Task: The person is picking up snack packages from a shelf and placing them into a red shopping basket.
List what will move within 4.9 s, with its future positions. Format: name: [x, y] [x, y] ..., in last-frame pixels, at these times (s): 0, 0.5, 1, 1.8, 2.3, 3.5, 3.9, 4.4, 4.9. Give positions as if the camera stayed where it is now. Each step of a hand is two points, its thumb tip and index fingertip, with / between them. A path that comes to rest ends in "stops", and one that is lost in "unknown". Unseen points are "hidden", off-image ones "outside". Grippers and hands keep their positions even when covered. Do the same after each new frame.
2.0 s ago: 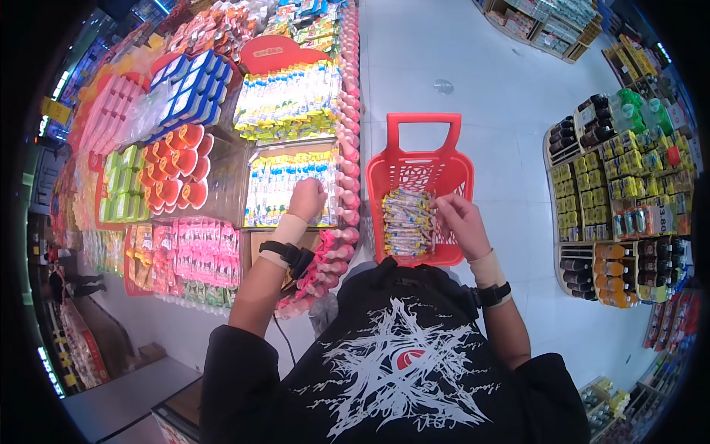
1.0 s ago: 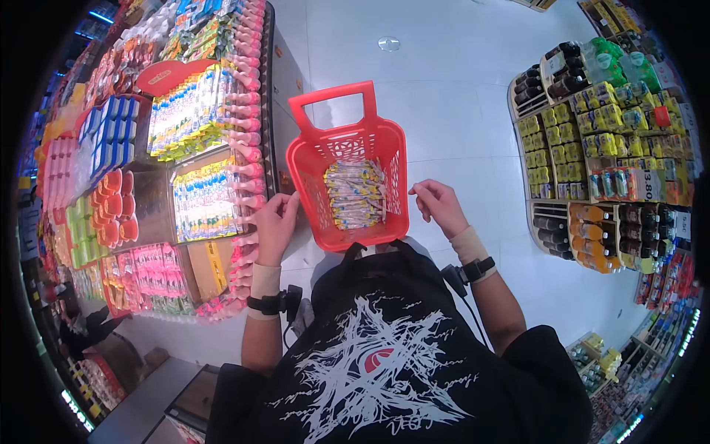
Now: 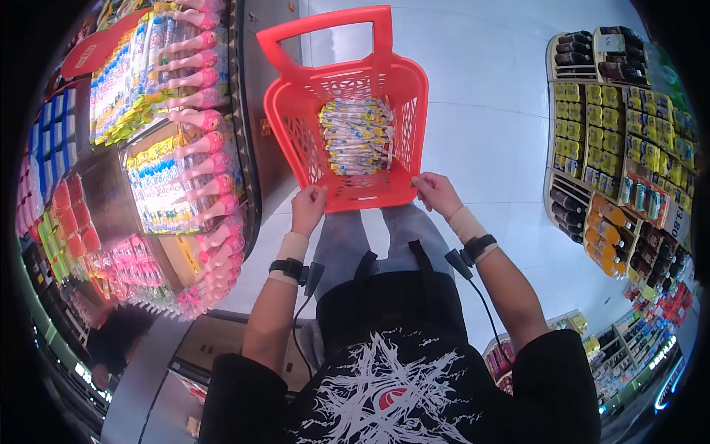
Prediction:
yellow and white snack stick packet: hidden hidden hidden [349, 116] [347, 124] [356, 163] [364, 177] [379, 198] [402, 220]
left hand: [325, 188]/[324, 195] [325, 153]/[325, 157] [337, 127]/[339, 131] [335, 113]/[338, 115] [337, 117]/[340, 119] [346, 145]/[351, 146] [348, 161]/[351, 160] [351, 197]/[353, 192] [377, 255]/[383, 236]
right hand: [414, 179]/[412, 188] [382, 148]/[381, 155] [369, 124]/[372, 125] [358, 120]/[361, 111] [353, 133]/[358, 127] [360, 170]/[360, 176] [380, 187]/[379, 194] [407, 202]/[408, 202] [427, 190]/[419, 191]

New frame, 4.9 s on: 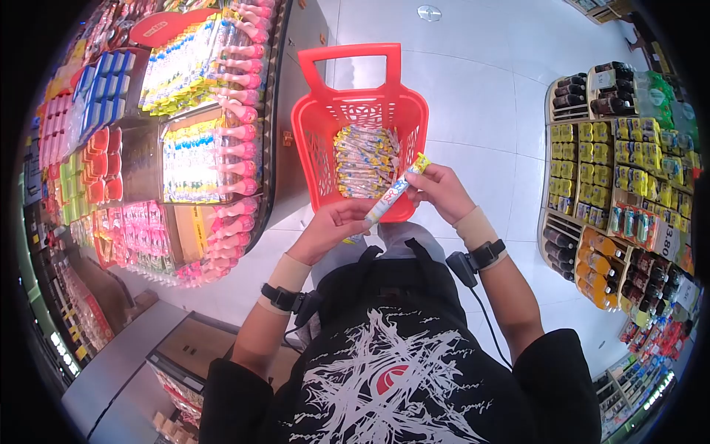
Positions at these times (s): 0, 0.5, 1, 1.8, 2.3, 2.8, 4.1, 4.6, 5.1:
yellow and white snack stick packet: [389, 198] [325, 209] [248, 225] [168, 200] [157, 172] [162, 167] hidden hidden hidden
left hand: [367, 223]/[374, 212] [320, 234]/[334, 227] [251, 247]/[268, 239] [167, 197]/[169, 195] [156, 169]/[151, 169] [163, 171]/[158, 174] [299, 180]/[296, 182] [329, 191]/[326, 196] [336, 187]/[333, 191]
right hand: [410, 174]/[405, 178] [326, 167]/[313, 170] [225, 195]/[229, 193] [249, 201]/[250, 200] [280, 216]/[279, 221] [299, 208]/[296, 213] [434, 182]/[427, 189] [418, 189]/[413, 197] [395, 179]/[392, 186]

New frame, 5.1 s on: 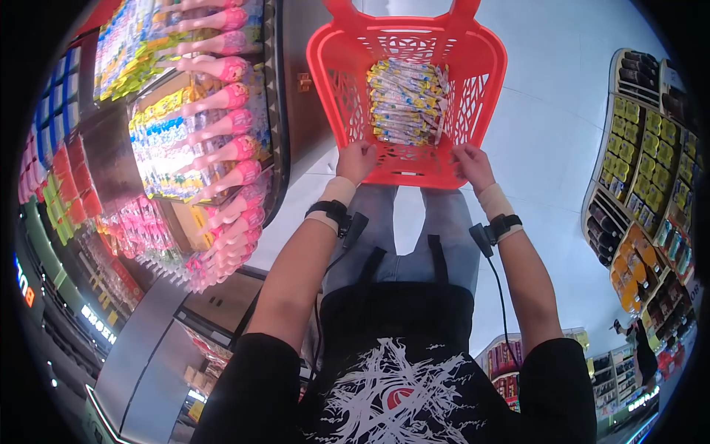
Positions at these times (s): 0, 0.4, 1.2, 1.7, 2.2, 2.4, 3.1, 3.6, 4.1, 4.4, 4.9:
yellow and white snack stick packet: hidden hidden hidden [404, 111] [405, 118] [408, 122] [417, 146] [431, 177] [439, 226] [418, 258] [340, 310]
left hand: [373, 148]/[368, 152] [377, 144]/[376, 150] [392, 105]/[393, 108] [388, 101]/[389, 104] [395, 103]/[396, 108] [400, 109]/[402, 113] [403, 123]/[408, 124] [418, 156]/[405, 138] [398, 232]/[393, 211] [365, 280]/[367, 253] [318, 325]/[329, 299]
right hand: [455, 148]/[450, 155] [437, 134]/[437, 135] [418, 112]/[424, 105] [415, 118]/[424, 112] [408, 125]/[414, 122] [414, 132]/[417, 131] [424, 159]/[422, 162] [451, 202]/[446, 196] [490, 238]/[485, 222] [489, 251]/[481, 232] [387, 308]/[388, 291]

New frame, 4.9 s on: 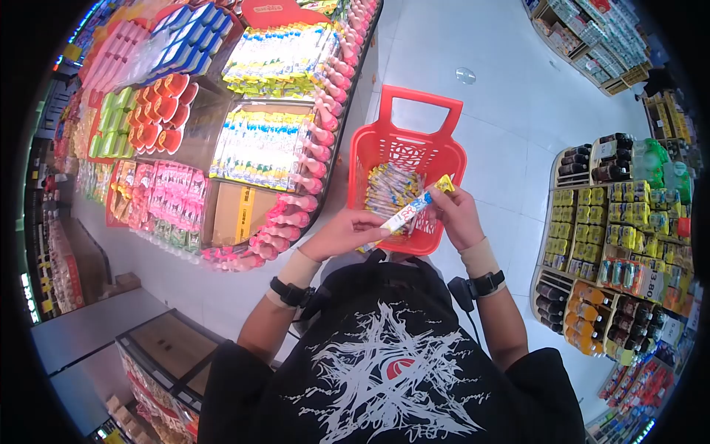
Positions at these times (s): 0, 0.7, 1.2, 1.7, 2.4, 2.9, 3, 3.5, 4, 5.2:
yellow and white snack stick packet: [404, 215] [354, 205] [342, 213] [339, 217] [334, 213] [334, 212] [333, 212] [248, 148] [214, 143] [216, 141]
left hand: [384, 234]/[387, 228] [348, 231]/[358, 226] [331, 230]/[343, 233] [328, 235]/[340, 237] [327, 234]/[338, 236] [328, 233]/[339, 234] [329, 231]/[339, 229] [250, 153]/[246, 152] [211, 145]/[208, 146] [217, 141]/[214, 144]
right hand: [434, 191]/[430, 195] [359, 186]/[352, 189] [347, 194]/[339, 196] [343, 200]/[337, 203] [336, 199]/[336, 200] [332, 198]/[335, 198] [330, 197]/[334, 196] [364, 199]/[364, 201] [388, 210]/[385, 215] [410, 204]/[404, 209]

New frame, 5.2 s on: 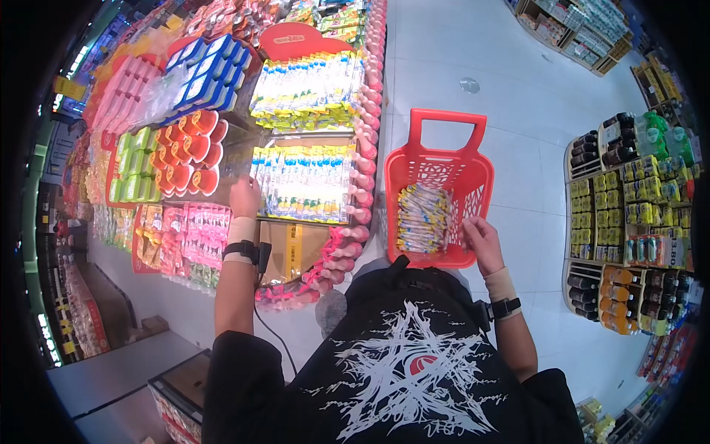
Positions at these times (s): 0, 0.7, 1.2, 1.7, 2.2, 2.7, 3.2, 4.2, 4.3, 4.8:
left hand: [255, 179]/[252, 182] [405, 182]/[397, 185] [446, 225]/[439, 229] [432, 236]/[427, 239] [417, 238]/[415, 244] [413, 238]/[412, 244] [411, 227]/[410, 232] [414, 223]/[416, 225] [417, 222]/[418, 225] [422, 222]/[423, 225]
right hand: [467, 221]/[462, 227] [514, 221]/[509, 227] [509, 230]/[506, 237] [486, 233]/[485, 240] [456, 230]/[457, 235] [437, 231]/[437, 235] [427, 232]/[431, 224] [425, 231]/[425, 237] [426, 233]/[426, 238] [435, 238]/[435, 242]

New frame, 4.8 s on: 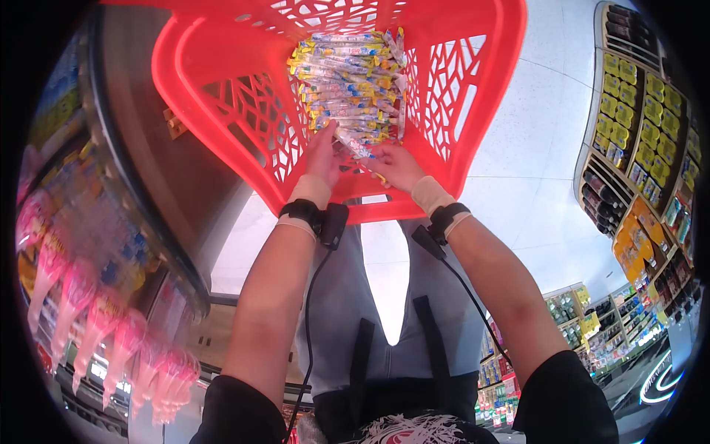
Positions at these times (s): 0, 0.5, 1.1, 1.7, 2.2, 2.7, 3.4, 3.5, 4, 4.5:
yellow and white snack stick packet: [354, 145] [386, 180] [468, 332] hidden hidden hidden hidden hidden hidden hidden
left hand: [332, 123]/[337, 126] [347, 175]/[350, 169] [404, 366]/[408, 336] unknown
right hand: [362, 162]/[368, 162] [420, 192]/[422, 190] [549, 301]/[532, 285] unknown

